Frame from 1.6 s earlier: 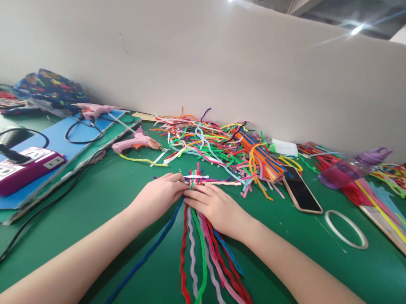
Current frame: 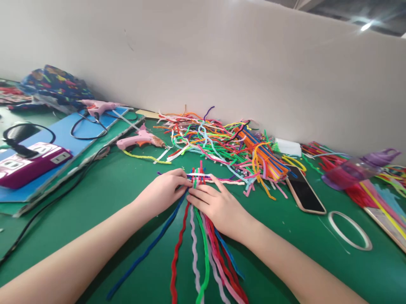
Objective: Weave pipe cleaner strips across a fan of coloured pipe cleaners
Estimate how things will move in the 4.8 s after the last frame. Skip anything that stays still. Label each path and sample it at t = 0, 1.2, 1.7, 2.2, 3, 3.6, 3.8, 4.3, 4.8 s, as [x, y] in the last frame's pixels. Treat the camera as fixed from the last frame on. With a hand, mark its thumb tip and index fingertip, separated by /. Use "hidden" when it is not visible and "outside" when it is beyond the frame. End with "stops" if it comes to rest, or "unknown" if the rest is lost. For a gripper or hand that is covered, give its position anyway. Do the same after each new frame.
left hand: [188, 186]/[193, 187] [191, 187]/[193, 186] [193, 189]/[195, 190] [193, 188]/[194, 191] [191, 187]/[192, 189] [192, 188]/[192, 190] [193, 189]/[192, 189] stops
right hand: [201, 206]/[187, 198] [200, 205]/[191, 202] [200, 207]/[188, 201] [199, 207]/[189, 202] [200, 207]/[188, 202] [200, 209]/[187, 206] [200, 209]/[188, 207] [201, 207]/[194, 206] [202, 206]/[192, 204]

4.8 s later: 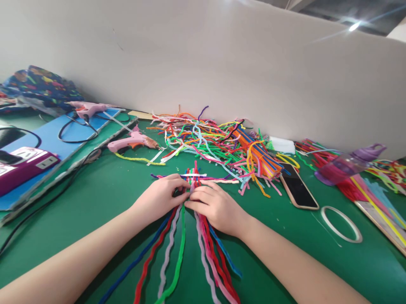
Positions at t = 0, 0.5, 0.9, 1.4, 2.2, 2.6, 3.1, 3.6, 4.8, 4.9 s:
left hand: [189, 192]/[192, 190] [189, 192]/[193, 188] [190, 193]/[194, 188] [192, 192]/[195, 189] [195, 194]/[193, 191] [198, 198]/[197, 189] [196, 197]/[197, 188] [196, 197]/[199, 194] stops
right hand: [195, 207]/[185, 206] [196, 208]/[185, 206] [201, 199]/[191, 197] [193, 213]/[194, 204] [198, 201]/[202, 205] [199, 202]/[202, 205] [199, 202]/[202, 205] [199, 205]/[198, 205] [202, 206]/[205, 213] [201, 204]/[205, 210]

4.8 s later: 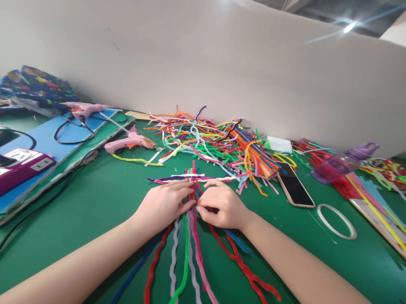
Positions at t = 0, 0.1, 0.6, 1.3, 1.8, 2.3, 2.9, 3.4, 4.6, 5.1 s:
right hand: [199, 206]/[203, 213] [199, 204]/[203, 210] [198, 202]/[201, 202] [206, 203]/[205, 199] [204, 195]/[200, 189] [198, 191]/[196, 191] [199, 189]/[196, 189] [201, 188]/[197, 189] [207, 221]/[197, 215] [202, 224]/[203, 226]

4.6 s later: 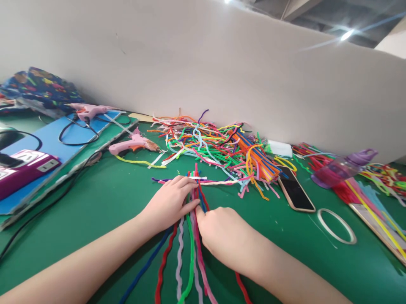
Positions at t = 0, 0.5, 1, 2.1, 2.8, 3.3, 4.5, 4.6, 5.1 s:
left hand: [200, 200]/[200, 187] [200, 198]/[201, 193] [199, 198]/[201, 192] [201, 204]/[203, 192] [201, 203]/[203, 188] [201, 204]/[204, 192] [207, 228]/[209, 227] [208, 232]/[207, 231] [208, 233]/[204, 234]
right hand: [211, 225]/[200, 219] [206, 227]/[207, 229] [206, 214]/[206, 218] [206, 215]/[210, 218] [206, 197]/[202, 198] [208, 179]/[202, 179] [201, 180]/[193, 184] [201, 180]/[193, 184] [190, 157]/[202, 168]

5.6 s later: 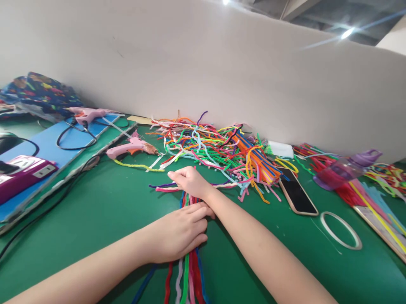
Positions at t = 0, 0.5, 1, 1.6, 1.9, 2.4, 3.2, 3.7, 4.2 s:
woven fan of coloured pipe cleaners: [188, 228] [190, 231] [190, 232] [190, 232] [188, 228] [190, 221] [192, 218] [191, 216] [190, 214]
left hand: [207, 237]/[204, 239] [211, 256]/[233, 231] [210, 259]/[233, 237] [209, 257]/[232, 240] [208, 250]/[227, 234] [208, 236]/[223, 224] [186, 160]/[174, 173] [182, 174]/[183, 176] [182, 172]/[182, 175]
right hand: [168, 172]/[186, 180] [171, 170]/[186, 179] [170, 171]/[185, 180] [171, 168]/[186, 178] [171, 165]/[184, 174] [176, 158]/[187, 168] [185, 157]/[194, 168] stops

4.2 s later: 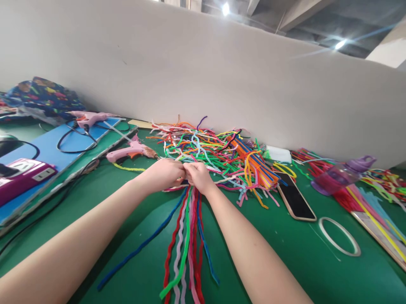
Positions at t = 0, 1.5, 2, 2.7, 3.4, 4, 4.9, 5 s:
left hand: [181, 177]/[181, 179] [187, 183]/[184, 185] [186, 181]/[186, 184] [187, 180]/[187, 183] [183, 173]/[186, 175] [190, 177]/[184, 175] [185, 177]/[184, 175] [185, 177]/[183, 175]
right hand: [183, 163]/[194, 173] [195, 154]/[202, 166] [205, 177]/[205, 180] [202, 181]/[208, 175] [205, 179]/[209, 179] [196, 181]/[207, 180] [208, 182]/[210, 179] [208, 181]/[209, 180]

